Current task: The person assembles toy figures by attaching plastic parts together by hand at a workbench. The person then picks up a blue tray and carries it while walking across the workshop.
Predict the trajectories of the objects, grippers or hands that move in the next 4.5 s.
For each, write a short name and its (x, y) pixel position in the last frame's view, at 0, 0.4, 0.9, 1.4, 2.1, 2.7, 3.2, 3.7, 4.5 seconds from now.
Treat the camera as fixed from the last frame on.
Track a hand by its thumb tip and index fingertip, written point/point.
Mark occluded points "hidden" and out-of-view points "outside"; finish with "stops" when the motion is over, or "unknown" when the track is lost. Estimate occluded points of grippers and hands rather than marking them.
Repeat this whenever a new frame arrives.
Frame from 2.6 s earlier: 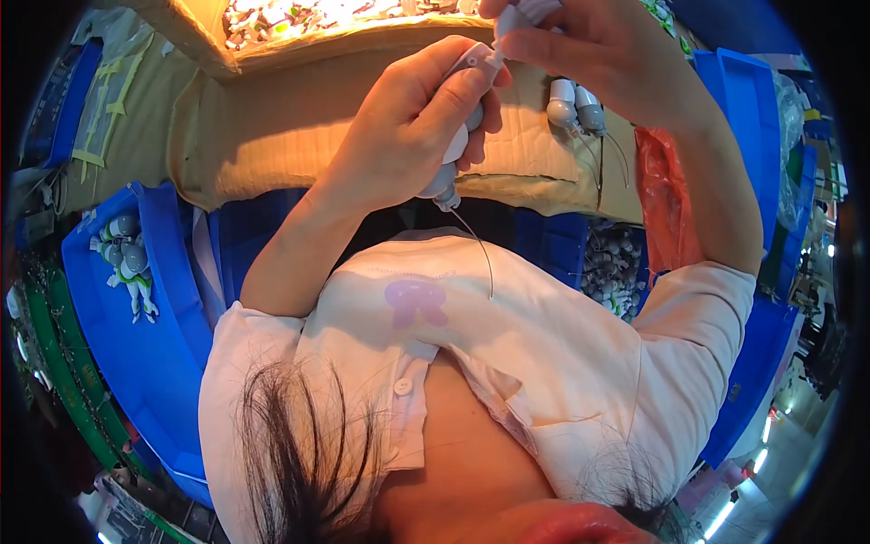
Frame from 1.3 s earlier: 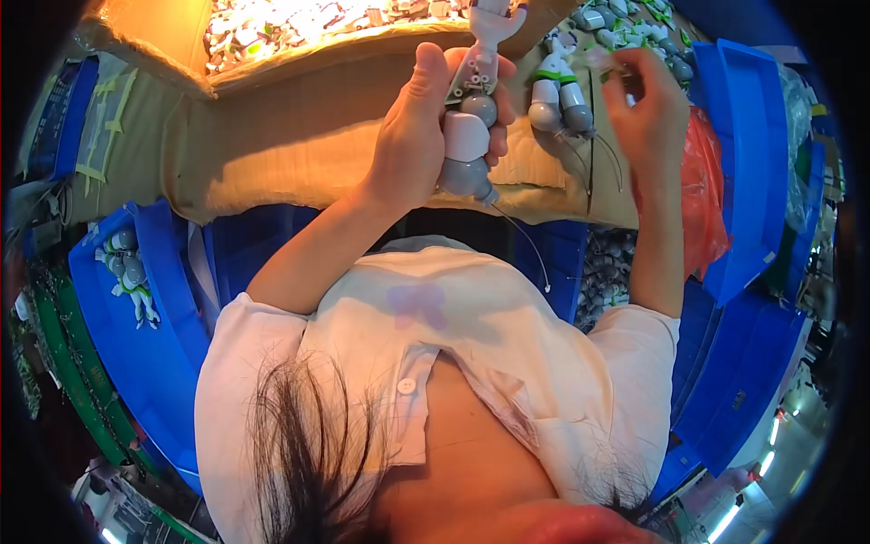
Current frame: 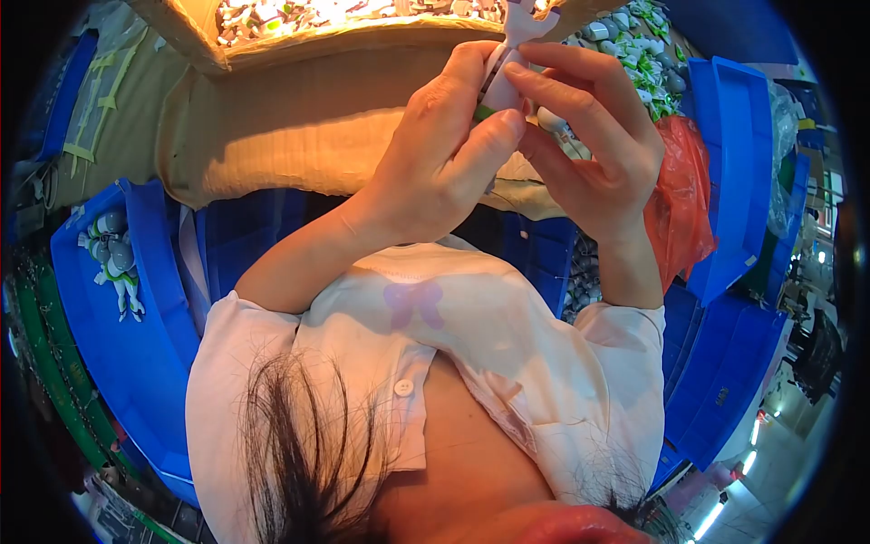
white and gray toy arm with wire: (495, 98) (520, 115) (597, 138) (548, 92) (554, 103) stops
white and gray toy arm with wire: hidden hidden hidden (597, 31) (692, 109) (545, 83) (492, 62) (481, 71) (463, 130)
white plastic toy hand: (527, 19) (575, 75) (639, 143) hidden hidden hidden hidden hidden hidden
green and white plastic cover: (500, 90) (503, 128) hidden hidden hidden hidden hidden hidden hidden
left hand: (517, 114)/(520, 83) (540, 128)/(522, 125) (611, 156)/(592, 138) (563, 88)/(550, 59) (613, 50)/(589, 23) (487, 13)/(533, 22) (436, 22)/(471, 2) (451, 27)/(475, 6) (480, 70)/(512, 72)
right hand: (513, 120)/(519, 78) (597, 95)/(602, 47) (627, 156)/(629, 140) (612, 46)/(607, 21) (684, 121)/(705, 104) (533, 107)/(560, 73) (480, 89)/(512, 54) (479, 101)/(503, 71) (486, 43)/(500, 33)

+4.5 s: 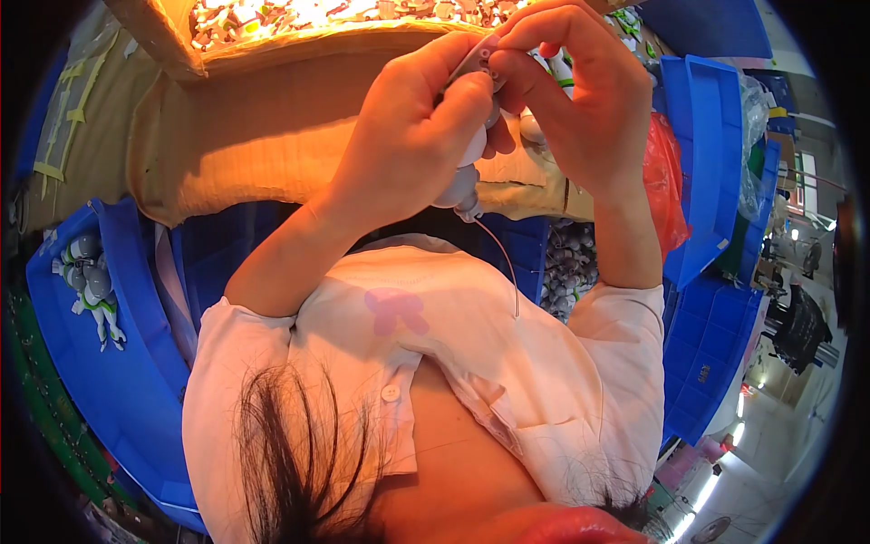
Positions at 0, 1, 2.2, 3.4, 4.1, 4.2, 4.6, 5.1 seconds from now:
white and gray toy arm with wire: (470, 143) (353, 133) (340, 95) (506, 118) (441, 115) (432, 116) (444, 99) (450, 109)
white plastic toy hand: hidden hidden outside (545, 37) (465, 2) (458, 1) (455, 1) (508, 51)
green and white plastic cover: hidden hidden hidden hidden (492, 88) (489, 87) (453, 81) (442, 117)
left hand: (488, 82)/(517, 85) (373, 73)/(395, 81) (352, 59)/(380, 45) (526, 84)/(535, 85) (449, 58)/(478, 47) (433, 50)/(471, 48) (402, 67)/(459, 52) (477, 113)/(463, 102)
right hand: (497, 57)/(515, 49) (431, 63)/(390, 50) (362, 8)/outside (576, 21)/(577, 10) (509, 107)/(492, 61) (505, 108)/(487, 60) (457, 116)/(466, 77) (535, 100)/(526, 47)

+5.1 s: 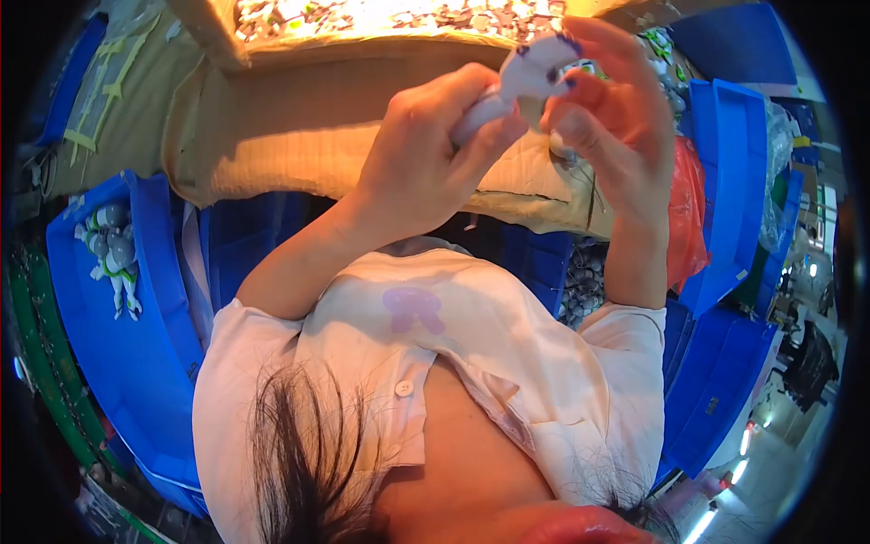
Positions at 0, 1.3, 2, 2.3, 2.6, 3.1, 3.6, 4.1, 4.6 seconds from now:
bunch of assembled toy arms: hidden (573, 110) (380, 188) (135, 371) (154, 385) (153, 376) (152, 368) (152, 361) (152, 361)
left hand: (507, 122)/(494, 111) (564, 113)/(547, 111) (348, 218)/(353, 157) (125, 397)/(128, 374) (117, 389)/(108, 394) unknown
right hand: (560, 112)/(555, 62) (584, 116)/(596, 99) (441, 236)/(411, 97) (135, 391)/(105, 341) (164, 385)/(134, 373) (557, 208)/(559, 190) (566, 177)/(565, 173) stops

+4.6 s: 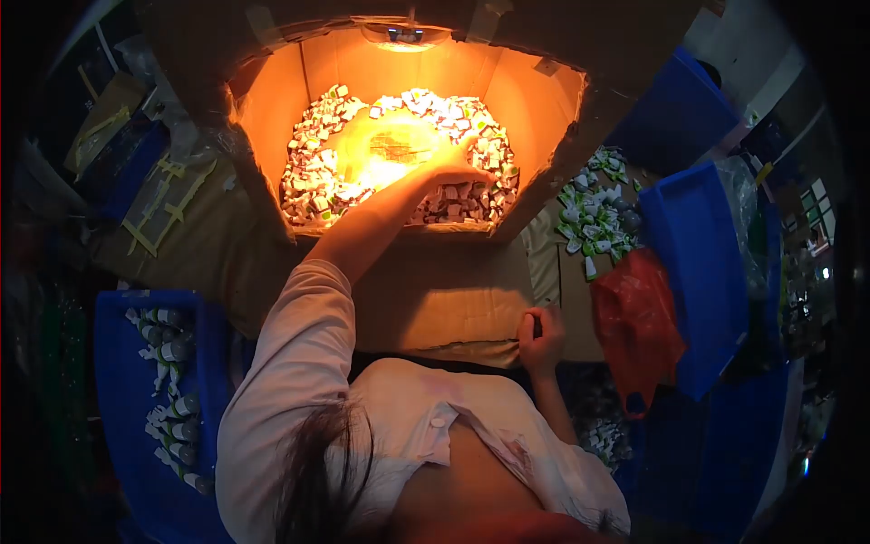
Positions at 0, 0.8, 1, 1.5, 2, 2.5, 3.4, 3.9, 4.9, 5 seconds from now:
empty shallow blue tray: (700, 272) (700, 272) (700, 272) (713, 293) (693, 490) outside outside outside hidden outside
left hand: (492, 184)/(473, 136) (483, 170)/(467, 139) (520, 267)/(531, 248) (557, 334)/(562, 331) (566, 335)/(568, 329) unknown
right hand: (530, 317)/(530, 313) (636, 324)/(642, 315) (723, 395)/(730, 404) (706, 387)/(702, 390) outside outside outside outside outside outside

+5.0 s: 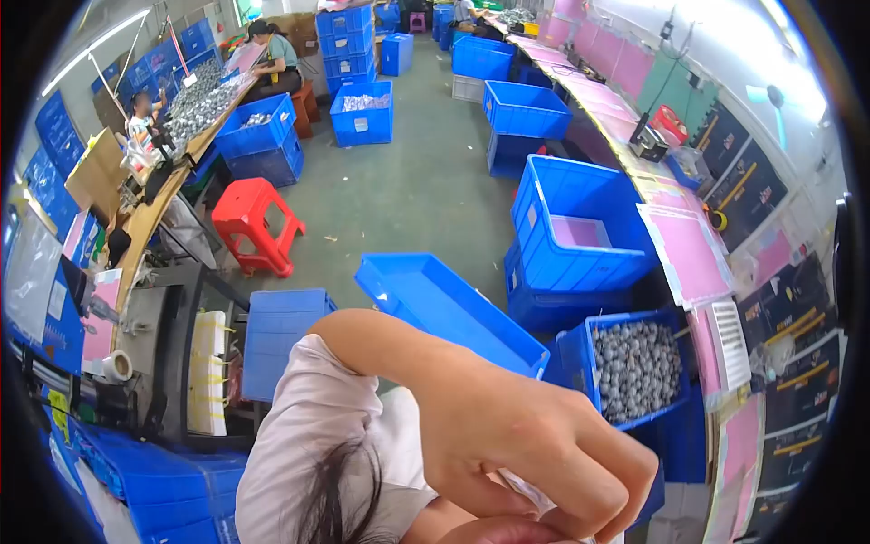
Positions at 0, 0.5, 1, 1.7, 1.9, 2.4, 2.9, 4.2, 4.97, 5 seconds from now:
empty shallow blue tray: (453, 313) (448, 203) (426, 144) (420, 74) (423, 84) (437, 59) (429, 39) (434, 22) (437, 8) (437, 8)
left hand: (577, 530)/outside (477, 42)/(475, 32) outside/(399, 5) (389, 10)/(389, 10) (358, 42)/(358, 41) (416, 36)/(417, 37) (410, 41)/(406, 47) (427, 25)/(429, 27) (429, 12)/(431, 15) (429, 12)/(431, 15)
right hand: (493, 373)/(492, 375) (500, 238)/(500, 247) (469, 181)/(473, 184) (450, 88)/(450, 94) (447, 103)/(448, 108) (456, 72)/(458, 78) (449, 47)/(448, 50) (454, 22)/(454, 26) (455, 11)/(454, 13) (455, 11)/(454, 13)

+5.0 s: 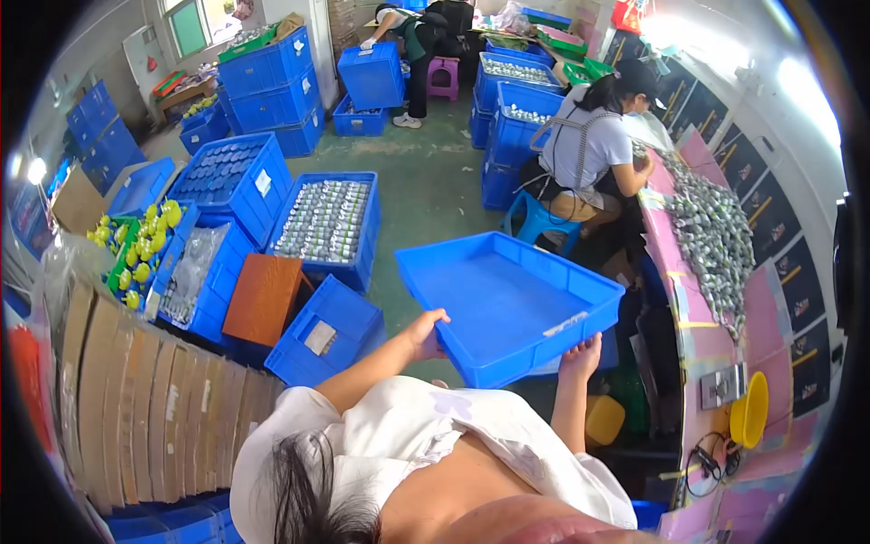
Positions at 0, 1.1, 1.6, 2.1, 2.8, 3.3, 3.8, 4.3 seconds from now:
empty shallow blue tray: (506, 302) (391, 132) (391, 120) (383, 117) (361, 118) (366, 123) (349, 105) (358, 127)
left hand: (448, 320)/(460, 326) (380, 141)/(381, 151) (385, 123)/(388, 129) (384, 117)/(390, 122) (359, 124)/(360, 129) (348, 126)/(350, 133) (347, 113)/(341, 113) (348, 125)/(342, 135)
right hand: (600, 331)/(587, 323) (476, 187)/(474, 190) (472, 145)/(472, 148) (435, 110)/(433, 118) (416, 108)/(418, 110) (440, 114)/(441, 116) (424, 111)/(426, 115) (429, 130)/(432, 134)

